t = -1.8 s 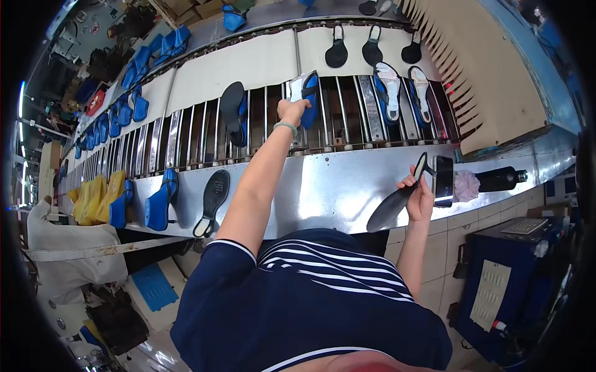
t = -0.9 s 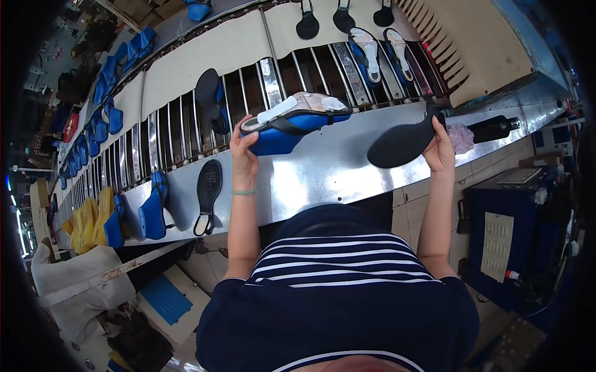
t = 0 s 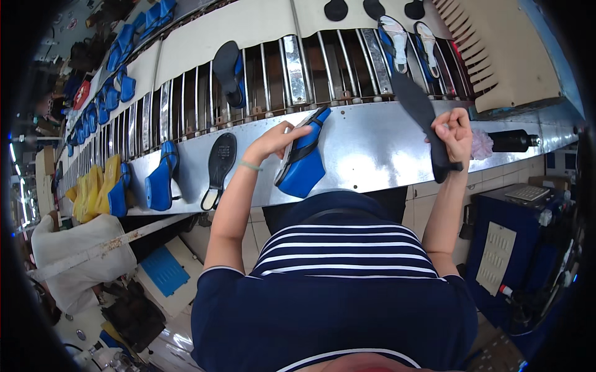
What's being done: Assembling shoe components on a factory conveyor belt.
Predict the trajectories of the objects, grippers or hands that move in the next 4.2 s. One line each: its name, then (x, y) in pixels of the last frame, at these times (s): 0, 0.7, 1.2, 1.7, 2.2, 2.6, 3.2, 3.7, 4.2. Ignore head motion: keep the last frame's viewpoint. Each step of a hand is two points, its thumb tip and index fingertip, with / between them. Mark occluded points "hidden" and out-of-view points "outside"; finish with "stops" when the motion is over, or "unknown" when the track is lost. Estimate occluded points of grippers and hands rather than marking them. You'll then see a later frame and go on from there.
sandal upper on blue last: (304, 153) (316, 131) (294, 107) (306, 106) (307, 106) (303, 108) (295, 111) (295, 121) (295, 138)
black heeled sole: (422, 116) (411, 140) (351, 106) (353, 113) (353, 113) (351, 112) (346, 109) (350, 82) (354, 87)
left hand: (308, 129)/(295, 132) (325, 135)/(309, 110) (302, 105)/(295, 92) (266, 90)/(302, 81) (264, 91)/(303, 82) (259, 96)/(299, 85) (266, 98)/(290, 88) (280, 115)/(295, 101) (292, 115)/(293, 98)
right hand: (439, 128)/(449, 119) (416, 143)/(417, 116) (320, 129)/(321, 124) (328, 123)/(330, 122) (331, 123)/(331, 122) (328, 129)/(328, 126) (321, 137)/(320, 132) (313, 110)/(317, 101) (335, 109)/(351, 71)

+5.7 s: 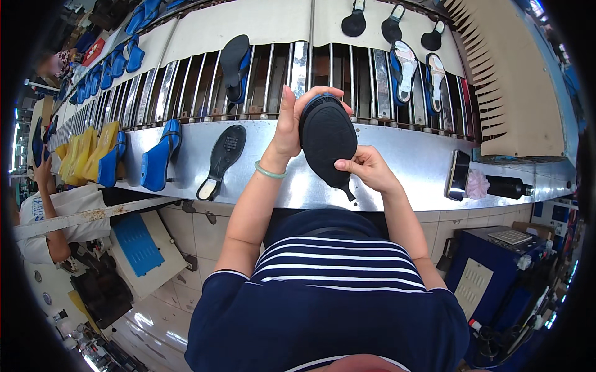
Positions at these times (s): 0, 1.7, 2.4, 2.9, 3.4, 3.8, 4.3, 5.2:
sandal upper on blue last: (319, 100) (327, 100) (332, 103) (332, 104) (334, 108) (338, 111) (340, 103) (347, 135)
black heeled sole: (330, 144) (337, 141) (339, 144) (340, 144) (342, 145) (344, 148) (348, 143) (365, 117)
left hand: (283, 86)/(342, 96) (342, 117)/(348, 99) (345, 117)/(353, 102) (346, 117)/(353, 102) (346, 116)/(356, 102) (350, 118)/(359, 107) (353, 108)/(362, 101) (369, 75)/(374, 73)
right hand: (337, 163)/(331, 164) (340, 160)/(337, 163) (342, 164)/(338, 166) (344, 164)/(340, 166) (346, 165)/(340, 165) (348, 169)/(343, 169) (352, 162)/(347, 163) (366, 135)/(364, 124)

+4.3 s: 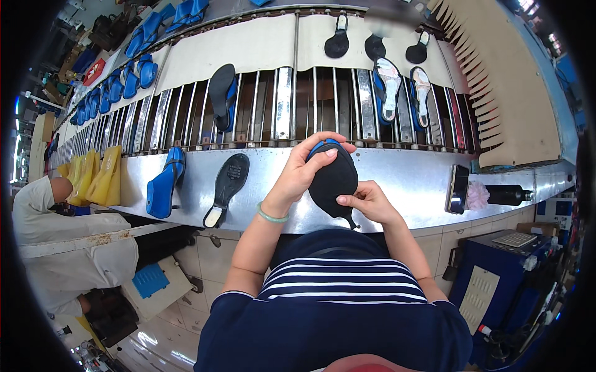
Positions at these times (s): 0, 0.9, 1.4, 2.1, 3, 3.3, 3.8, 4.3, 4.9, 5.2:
sandal upper on blue last: (322, 146) (336, 172) (333, 171) (339, 168) (349, 163) (349, 164) (351, 165) (352, 165) stops
black heeled sole: (334, 182) (351, 154) (350, 157) (355, 152) (370, 151) (371, 152) (373, 152) (375, 151) (377, 151) (379, 148)
left hand: (334, 150)/(344, 141) (353, 111)/(359, 107) (350, 107)/(358, 110) (348, 100)/(360, 106) (347, 112)/(365, 112) stops
right hand: (340, 199)/(336, 199) (353, 172)/(352, 160) (352, 172)/(349, 161) (358, 174)/(354, 158) (373, 165)/(369, 153) (374, 166)/(371, 154) (376, 168)/(372, 155) (378, 166)/(375, 154) (382, 164)/(376, 158) (384, 158)/(379, 155)

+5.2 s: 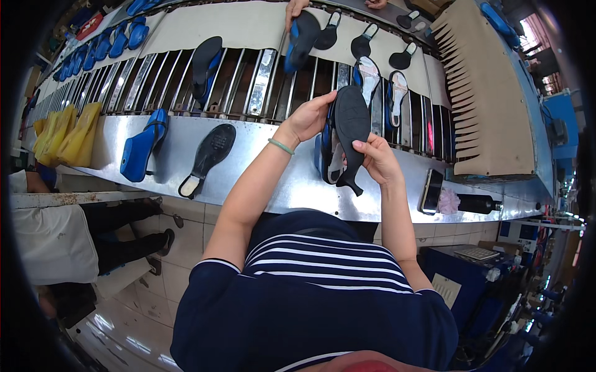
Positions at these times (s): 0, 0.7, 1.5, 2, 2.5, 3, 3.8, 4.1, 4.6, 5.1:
sandal upper on blue last: (327, 144) (329, 147) (331, 149) (334, 152) (335, 155) (313, 153) (319, 157) (318, 157) (320, 160) (325, 159)
black heeled sole: (352, 132) (354, 135) (358, 136) (358, 138) (358, 144) (324, 156) (297, 169) (298, 168) (302, 169) (306, 167)
left hand: (331, 90)/(350, 96) (329, 88)/(355, 98) (334, 96)/(357, 102) (333, 104)/(358, 103) (346, 129)/(359, 110) (310, 137)/(323, 110) (295, 145)/(293, 126) (299, 141)/(293, 127) (301, 141)/(294, 129) (305, 140)/(297, 127)
right hand: (355, 142)/(351, 139) (354, 141)/(350, 142) (358, 142)/(355, 143) (358, 143)/(356, 144) (356, 153)/(354, 152) (333, 160)/(325, 172) (312, 166)/(308, 188) (312, 166)/(309, 186) (315, 167)/(309, 184) (319, 167)/(311, 184)

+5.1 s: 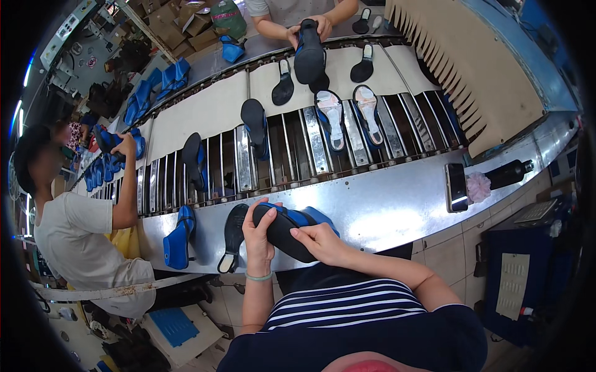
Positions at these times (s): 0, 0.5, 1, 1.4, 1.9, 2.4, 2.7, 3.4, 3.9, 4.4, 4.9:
sandal upper on blue last: (302, 218) (305, 218) (310, 219) (310, 218) (311, 217) (307, 216) (307, 218) (310, 217) (313, 218) (315, 216) (321, 210)
black heeled sole: (285, 232) (288, 233) (291, 235) (292, 233) (295, 233) (294, 234) (293, 235) (296, 235) (300, 235) (302, 233) (316, 227)
left hand: (274, 210)/(267, 199) (277, 211)/(270, 199) (280, 213)/(273, 201) (279, 210)/(272, 198) (283, 210)/(276, 198) (281, 209)/(275, 199) (282, 212)/(275, 200) (285, 212)/(277, 200) (292, 218)/(282, 200) (299, 216)/(284, 200) (284, 205)/(283, 200)
right hand: (293, 230)/(297, 244) (297, 231)/(300, 244) (300, 233)/(305, 247) (300, 231)/(306, 243) (304, 231)/(309, 245) (307, 230)/(314, 242) (305, 232)/(313, 242) (309, 231)/(315, 241) (313, 231)/(324, 242) (314, 235)/(325, 242) (348, 243)/(336, 232)

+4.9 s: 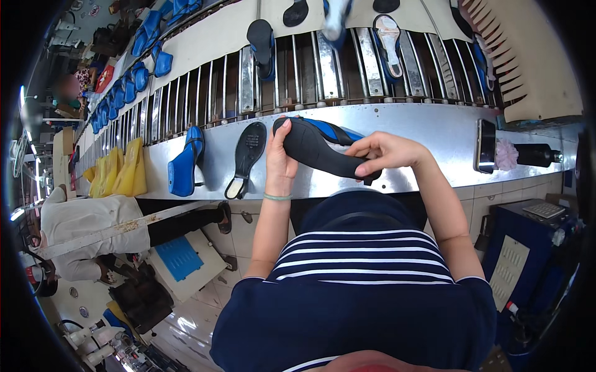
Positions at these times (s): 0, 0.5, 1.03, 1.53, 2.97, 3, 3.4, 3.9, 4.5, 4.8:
sandal upper on blue last: (331, 133) (356, 135) (365, 143) (361, 134) (357, 130) (358, 129) (355, 129) (342, 141) (346, 138) (350, 139)
black heeled sole: (322, 152) (356, 164) (365, 178) (374, 156) (376, 150) (376, 150) (371, 148) (345, 136) (334, 126) (351, 121)
left hand: (288, 123)/(288, 118) (317, 157)/(312, 146) (341, 183)/(348, 140) (352, 176)/(346, 132) (349, 152)/(348, 132) (349, 153)/(348, 132) (345, 151)/(347, 131) (319, 151)/(328, 130) (304, 126)/(321, 106) (331, 99)/(345, 85)
right hand: (358, 175)/(345, 160) (425, 158)/(385, 143) (406, 174)/(397, 168) (391, 161)/(386, 136) (381, 151)/(381, 137) (381, 151)/(381, 137) (380, 148)/(374, 129) (356, 141)/(352, 124) (397, 109)/(366, 100) (379, 118)/(372, 122)

